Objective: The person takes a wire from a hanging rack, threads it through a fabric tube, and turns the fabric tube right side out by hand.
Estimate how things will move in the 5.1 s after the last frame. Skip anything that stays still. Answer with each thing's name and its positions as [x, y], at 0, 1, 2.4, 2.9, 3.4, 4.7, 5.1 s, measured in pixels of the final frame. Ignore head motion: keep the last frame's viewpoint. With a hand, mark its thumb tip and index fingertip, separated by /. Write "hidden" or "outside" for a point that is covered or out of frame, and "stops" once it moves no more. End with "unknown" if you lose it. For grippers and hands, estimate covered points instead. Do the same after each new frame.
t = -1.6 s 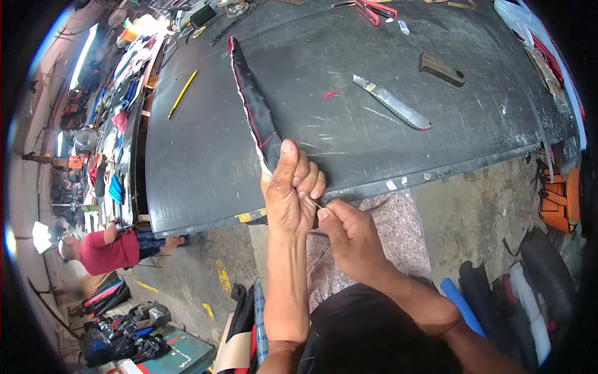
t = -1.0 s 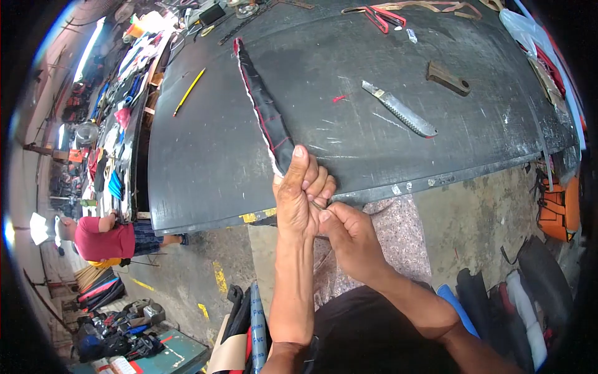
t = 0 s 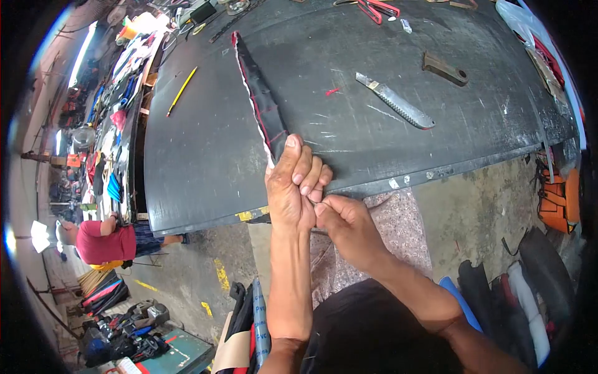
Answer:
black fabric tube with red seam: [266, 114] [251, 116] [247, 110] [219, 119] [222, 119] [218, 120] [224, 117]
thin twisted metal wire: [315, 203] [357, 212] [343, 170] [301, 164] [303, 168] [336, 159] [332, 173]
left hand: [287, 138]/[299, 150] [264, 128]/[282, 136] [283, 174]/[281, 160] [235, 186]/[242, 187] [237, 203]/[234, 194] [246, 203]/[236, 196] [243, 199]/[234, 199]
right hand: [318, 207]/[321, 223] [330, 210]/[333, 210] [318, 170]/[316, 160] [273, 186]/[285, 168] [279, 182]/[289, 166] [287, 187]/[294, 175] [286, 185]/[289, 174]

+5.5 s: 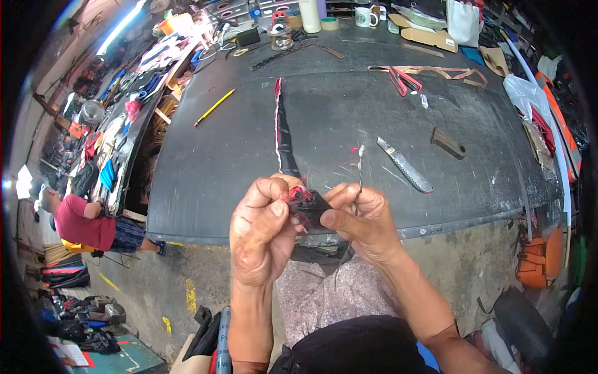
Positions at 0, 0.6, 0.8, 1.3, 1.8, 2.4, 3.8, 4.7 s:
black fabric tube with red seam: [285, 150] [290, 155] [292, 155] [302, 141] [299, 152] [320, 147] [318, 157] [332, 151]
thin twisted metal wire: [356, 213] [364, 187] [371, 187] [377, 187] [351, 204] [339, 215] [372, 225] [385, 226]
left hand: [285, 201]/[287, 203] [324, 209]/[315, 199] [346, 211]/[325, 186] [343, 204]/[326, 176] [312, 225]/[303, 209] [281, 231]/[285, 219] [309, 198]/[313, 188] [340, 192]/[331, 180]
right hand: [324, 222]/[330, 207] [347, 194]/[355, 191] [357, 188]/[362, 186] [351, 198]/[353, 181] [320, 229]/[319, 205] [319, 218]/[315, 212] [353, 222]/[354, 216] [372, 217]/[377, 216]

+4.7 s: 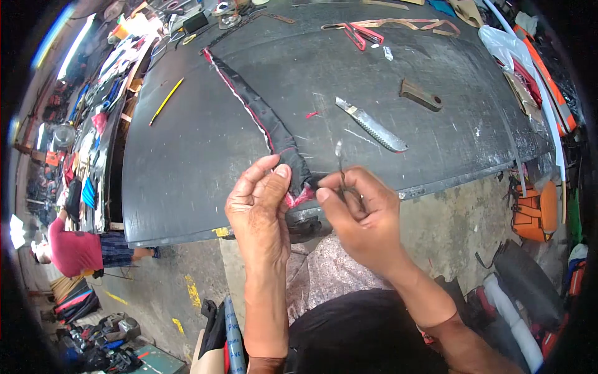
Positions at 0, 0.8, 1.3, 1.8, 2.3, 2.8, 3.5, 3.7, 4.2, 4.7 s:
black fabric tube with red seam: [268, 123] [278, 118] [267, 100] [266, 99] [269, 99] [278, 103] [284, 96] [291, 101] [271, 97] [269, 102]
thin twisted metal wire: [343, 201] [351, 194] [351, 215] [341, 219] [341, 215] [339, 203] [365, 216] [367, 219] [348, 207] [357, 219]
left hand: [284, 169]/[274, 156] [288, 174]/[280, 155] [284, 150]/[276, 130] [294, 151]/[288, 133] [304, 150]/[294, 128] [322, 163]/[297, 136] [308, 123]/[338, 120] [332, 145]/[351, 140] [293, 121]/[311, 117] [289, 124]/[308, 120]
right hand: [326, 193]/[331, 190] [330, 186]/[335, 187] [348, 212]/[348, 210] [346, 227]/[342, 215] [342, 221]/[337, 211] [337, 206]/[331, 203] [350, 197]/[352, 199] [350, 186]/[356, 190] [346, 210]/[348, 209] [360, 224]/[364, 231]

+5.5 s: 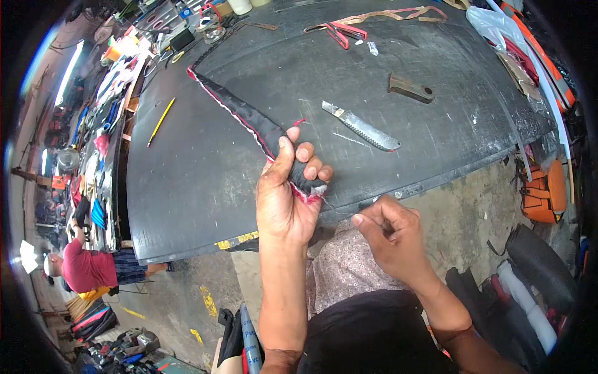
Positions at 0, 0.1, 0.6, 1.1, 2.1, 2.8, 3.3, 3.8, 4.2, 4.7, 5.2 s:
black fabric tube with red seam: [256, 122] [257, 123] [261, 122] [264, 121] [244, 135] [218, 161] [208, 172] [188, 174] [188, 178] [196, 170] [192, 180]
thin twisted metal wire: [355, 218] [355, 219] [343, 206] [331, 195] [321, 194] [297, 195] [286, 203] [279, 207] [280, 215] [285, 210] [281, 216]
left hand: [278, 140]/[294, 131] [278, 140]/[295, 131] [299, 142]/[308, 132] [314, 153]/[321, 147] [268, 143]/[287, 142] [244, 151]/[262, 154] [230, 163]/[246, 166] [201, 169]/[212, 174] [194, 174]/[206, 180] [214, 161]/[232, 172] [203, 179]/[232, 181]
right hand: [357, 219]/[367, 227] [357, 220]/[367, 230] [346, 211]/[354, 220] [332, 197]/[337, 208] [326, 193]/[330, 196] [306, 195]/[315, 188] [293, 202]/[303, 192] [288, 207]/[296, 205] [285, 216]/[286, 227] [290, 213]/[293, 231] [286, 220]/[284, 234]

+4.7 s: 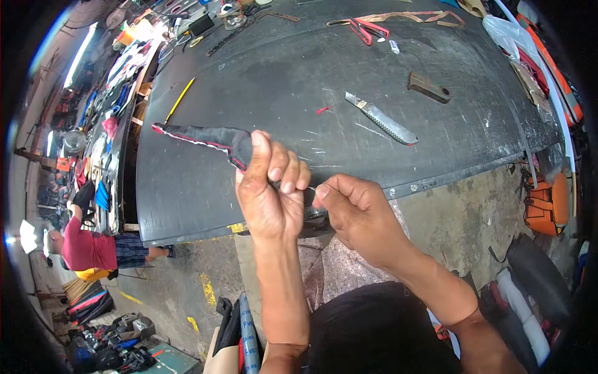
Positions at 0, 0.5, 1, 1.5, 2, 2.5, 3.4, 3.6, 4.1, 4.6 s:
black fabric tube with red seam: [229, 141] [225, 150] [217, 146] [221, 148] [221, 133] [222, 142] [231, 135] [231, 134] [225, 142] [224, 136]
thin twisted metal wire: [314, 189] [309, 195] [304, 189] [296, 191] [303, 165] [292, 176] [297, 179] [298, 173] [313, 174] [301, 169]
left hand: [248, 134]/[267, 146] [236, 150]/[267, 154] [232, 142]/[255, 142] [241, 138]/[259, 170] [243, 111]/[274, 113] [249, 128]/[276, 137] [251, 129]/[276, 141] [259, 129]/[282, 134] [245, 138]/[253, 123] [235, 137]/[248, 125]
right hand: [320, 192]/[320, 211] [314, 199]/[310, 214] [311, 193]/[312, 208] [299, 189]/[295, 200] [313, 166]/[307, 180] [298, 174]/[296, 184] [301, 178]/[301, 184] [301, 173]/[302, 180] [320, 176]/[320, 188] [308, 168]/[308, 176]

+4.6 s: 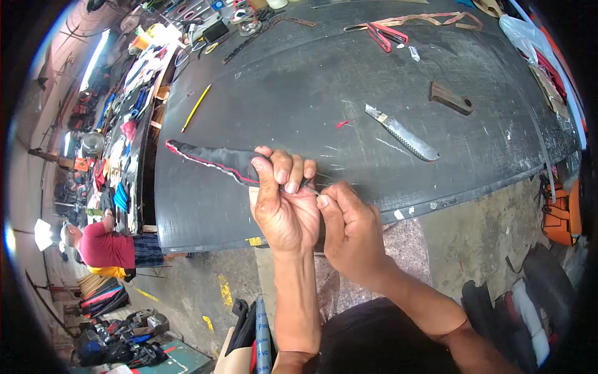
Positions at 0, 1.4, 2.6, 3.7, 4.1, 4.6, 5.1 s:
black fabric tube with red seam: [238, 163] [227, 174] [238, 185] [249, 168] [250, 160] [224, 165] [217, 173]
thin twisted metal wire: [319, 194] [361, 227] [366, 224] [367, 214] [371, 200] [320, 214] [322, 217]
left hand: [250, 163]/[263, 151] [222, 158]/[231, 154] [235, 167]/[249, 164] [254, 156]/[278, 154] [257, 199]/[270, 210] [272, 236]/[266, 228] [230, 239]/[233, 224]
right hand: [325, 194]/[326, 201] [368, 230]/[369, 236] [329, 218]/[328, 210] [319, 217]/[313, 201] [326, 194]/[323, 182] [282, 220]/[278, 208] [269, 224]/[264, 218]

